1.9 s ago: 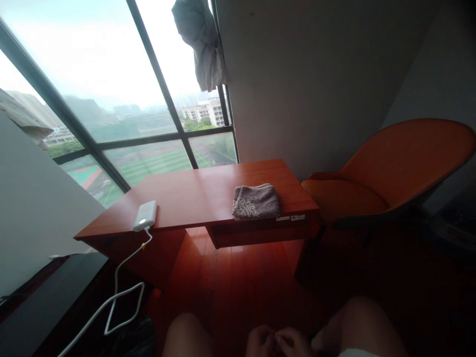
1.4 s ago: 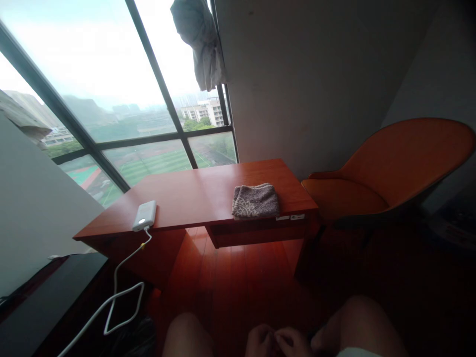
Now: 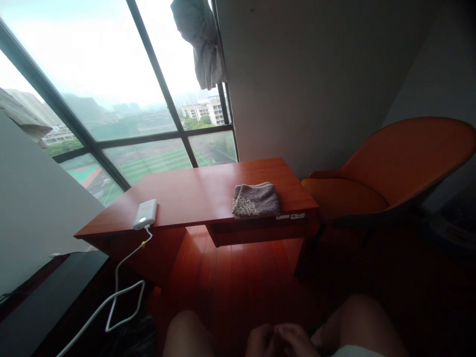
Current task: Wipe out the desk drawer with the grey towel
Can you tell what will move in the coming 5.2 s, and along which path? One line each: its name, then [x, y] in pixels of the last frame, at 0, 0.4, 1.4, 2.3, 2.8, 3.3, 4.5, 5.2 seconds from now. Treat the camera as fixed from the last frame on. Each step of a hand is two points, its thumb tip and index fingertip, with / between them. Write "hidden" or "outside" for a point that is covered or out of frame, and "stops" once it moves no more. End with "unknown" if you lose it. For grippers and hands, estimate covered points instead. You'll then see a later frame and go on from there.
left hand: [277, 336]/[276, 330] [277, 336]/[277, 329] [275, 330]/[279, 336] [279, 329]/[279, 338] [278, 329]/[279, 338] [279, 328]/[281, 341] stops

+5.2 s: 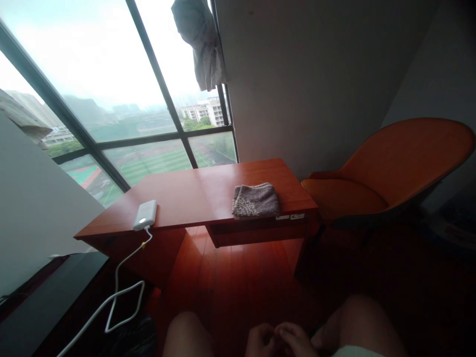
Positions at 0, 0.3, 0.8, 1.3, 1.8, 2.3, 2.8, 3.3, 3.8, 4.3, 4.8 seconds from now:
left hand: [282, 337]/[282, 343] [281, 337]/[282, 340] [274, 345]/[278, 338] [274, 343]/[279, 335] [275, 343]/[279, 335] [276, 340]/[276, 330] stops
right hand: [279, 331]/[276, 332] [281, 332]/[277, 332] [280, 332]/[278, 344] [281, 330]/[276, 335] [281, 333]/[277, 335] [283, 335]/[277, 335] [283, 331]/[276, 335] [282, 333]/[274, 333] [282, 335]/[274, 327] [285, 336]/[277, 333] [285, 336]/[275, 335]

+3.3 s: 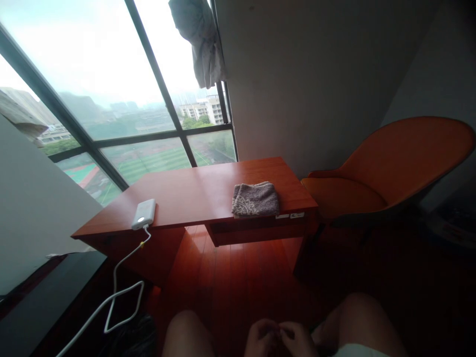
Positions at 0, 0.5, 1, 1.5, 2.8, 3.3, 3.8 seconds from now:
right hand: [282, 331]/[274, 331] [282, 333]/[274, 326] [285, 335]/[277, 331] [284, 334]/[275, 333] [280, 336]/[274, 342] [280, 340]/[274, 345] [281, 340]/[275, 346]

